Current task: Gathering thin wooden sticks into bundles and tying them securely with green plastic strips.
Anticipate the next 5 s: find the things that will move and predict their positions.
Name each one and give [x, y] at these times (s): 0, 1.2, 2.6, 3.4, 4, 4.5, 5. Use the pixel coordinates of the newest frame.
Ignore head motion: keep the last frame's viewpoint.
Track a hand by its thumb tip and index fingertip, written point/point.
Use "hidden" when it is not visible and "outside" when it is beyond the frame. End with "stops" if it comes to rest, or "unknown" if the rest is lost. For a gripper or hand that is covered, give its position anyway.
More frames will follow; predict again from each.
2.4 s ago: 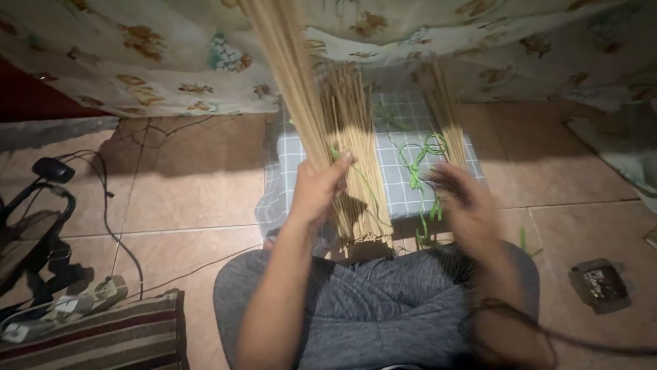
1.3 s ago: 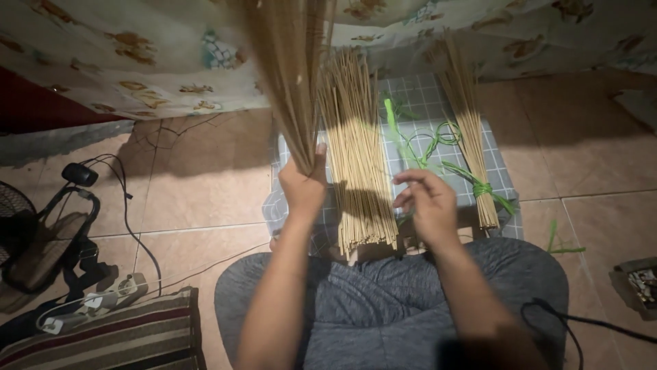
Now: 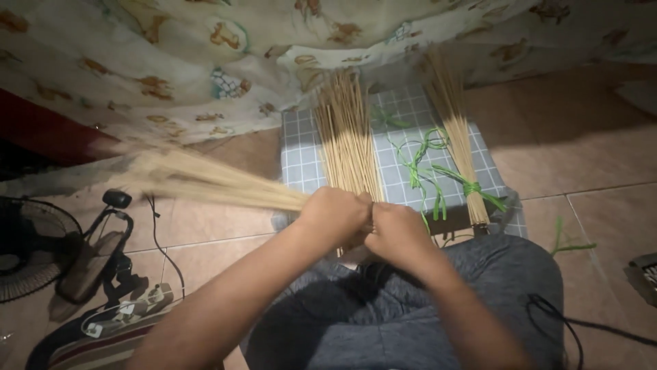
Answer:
bundle of thin wooden sticks: [246, 193] [298, 244] [282, 239] [238, 277] [240, 270] [216, 280] [211, 286]
green plastic strip: hidden [414, 186] [363, 132] [403, 262] [398, 275] [375, 255] [365, 249]
left hand: [355, 226]/[354, 207] [394, 266]/[381, 250] [363, 223]/[355, 220] [357, 270]/[347, 259] [370, 261]/[361, 259] [342, 240]/[340, 241] [330, 242]/[330, 246]
right hand: [373, 233]/[379, 227] [416, 210]/[389, 179] [389, 224]/[378, 227] [390, 218]/[379, 207] [412, 233]/[407, 226] [399, 323]/[409, 321] [377, 323]/[391, 327]

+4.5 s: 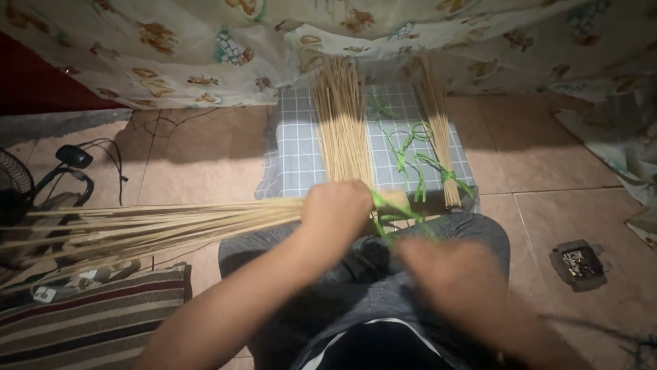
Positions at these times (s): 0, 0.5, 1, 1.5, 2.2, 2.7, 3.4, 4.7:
bundle of thin wooden sticks: [226, 223] [223, 226] [250, 234] [275, 247] [278, 237] [224, 227] [339, 267] [355, 259]
green plastic strip: [382, 209] [372, 203] [382, 216] [397, 238] [389, 218] [394, 231] [381, 193] [377, 197]
left hand: [350, 194]/[348, 196] [341, 194]/[341, 198] [353, 217]/[347, 211] [361, 228]/[362, 232] [363, 222]/[365, 216] [357, 220]/[351, 222] [406, 188]/[383, 187] [352, 180]/[364, 145]
right hand: [402, 266]/[409, 266] [378, 270]/[389, 275] [395, 249]/[378, 233] [397, 219]/[381, 210] [399, 225]/[403, 231] [436, 229]/[427, 231] [409, 220]/[404, 231] [373, 196]/[371, 192]

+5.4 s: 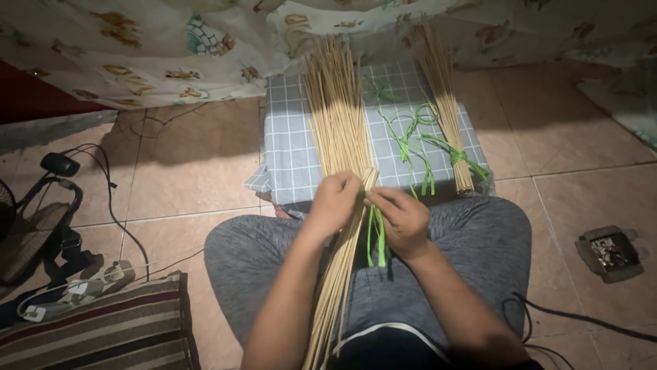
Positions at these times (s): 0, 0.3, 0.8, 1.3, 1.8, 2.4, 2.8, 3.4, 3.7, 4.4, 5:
bundle of thin wooden sticks: [339, 269] [341, 268] [342, 268] [339, 274] [335, 271] [334, 270] [338, 269] [336, 268] [337, 270] [374, 239] [524, 125]
green plastic strip: [370, 206] [368, 201] [379, 190] [372, 188] [367, 188] [367, 194] [367, 204] [364, 202] [364, 204] hidden hidden
left hand: [356, 182]/[359, 197] [352, 189]/[368, 189] [383, 198]/[381, 190] [361, 194]/[365, 187] [357, 200]/[363, 202] [363, 195]/[363, 198] [359, 190]/[362, 180] [346, 183]/[345, 190] [351, 189]/[353, 196] [278, 161]/[277, 142] [295, 181]/[281, 169]
right hand: [365, 201]/[365, 194] [364, 205]/[368, 199] [374, 177]/[372, 175] [379, 179]/[404, 149] [376, 192]/[380, 176] [372, 196]/[370, 204] [380, 205]/[389, 225] [393, 209]/[394, 225] [400, 204]/[398, 209] [453, 190]/[454, 173] [525, 188]/[537, 168]

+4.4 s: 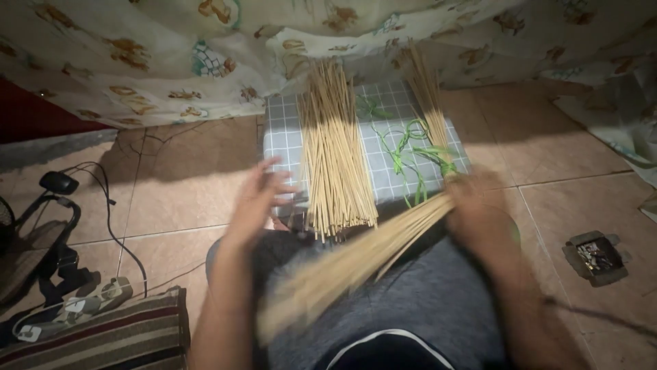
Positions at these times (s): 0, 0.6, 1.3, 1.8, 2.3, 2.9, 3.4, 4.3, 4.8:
bundle of thin wooden sticks: [375, 250] [512, 140] [449, 117] [441, 119] [430, 121] [437, 119] stops
green plastic strip: hidden hidden [486, 175] [469, 173] [453, 172] stops
left hand: [282, 175]/[279, 158] [296, 195]/[282, 183] [299, 194]/[286, 184] [299, 182]/[280, 172] [333, 172]/[304, 168] [327, 166]/[311, 160] [330, 167]/[308, 157] [327, 167]/[310, 160] [333, 165]/[315, 161]
right hand: [447, 202]/[448, 186] [515, 199]/[524, 180] [447, 146]/[454, 136] [438, 145]/[452, 142] [446, 143]/[457, 144] [445, 141]/[458, 139] [354, 192]/[356, 170] [347, 196]/[351, 175] [346, 196]/[349, 178]

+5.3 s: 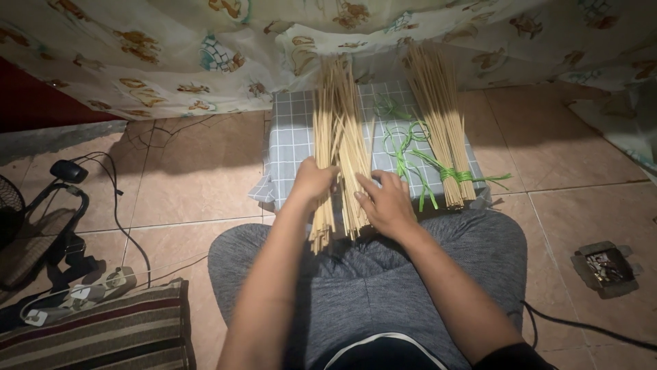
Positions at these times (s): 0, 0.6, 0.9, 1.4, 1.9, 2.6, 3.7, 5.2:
bundle of thin wooden sticks: [324, 152] [303, 144] [312, 145] [306, 138] [282, 121] [289, 105] [275, 113] [284, 122]
left hand: [335, 169]/[330, 169] [319, 173]/[314, 171] [328, 175]/[325, 171] [329, 166]/[323, 164] [315, 134]/[330, 156] [309, 144]/[305, 153] [312, 155]/[310, 155] [325, 163]/[327, 169]
right hand: [358, 193]/[358, 178] [367, 179]/[359, 169] [344, 199]/[351, 169] [354, 186]/[354, 173] [347, 189]/[347, 161] [331, 203]/[345, 180] [342, 186]/[347, 182] [351, 196]/[352, 188]

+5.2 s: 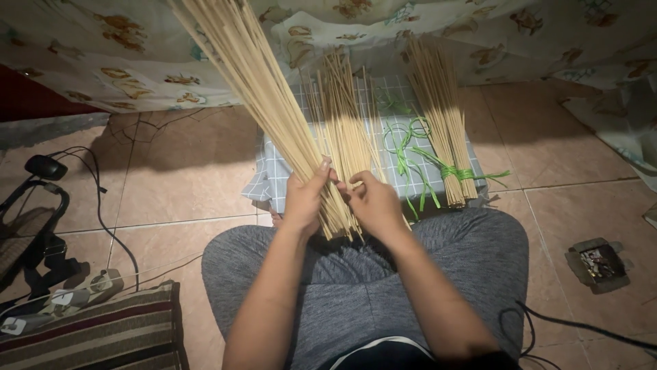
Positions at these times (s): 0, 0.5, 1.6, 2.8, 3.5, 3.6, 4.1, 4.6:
bundle of thin wooden sticks: [281, 118] [273, 121] [336, 100] [356, 95] [271, 96] [303, 94] [272, 100] [266, 110]
thin wooden stick: hidden hidden hidden [379, 165] [376, 156] [374, 156] [379, 147] [380, 115]
left hand: [324, 161]/[327, 167] [313, 157]/[316, 161] [320, 178]/[326, 165] [342, 175]/[332, 172] [313, 147]/[310, 150] [320, 149]/[317, 156] [313, 151]/[311, 157] [317, 152]/[324, 158]
right hand: [350, 195]/[351, 186] [350, 190]/[353, 175] [334, 184]/[356, 144] [305, 129]/[317, 109] [387, 186]/[391, 178] [386, 189]/[389, 181] [396, 181]/[397, 181] [415, 182]/[409, 177]

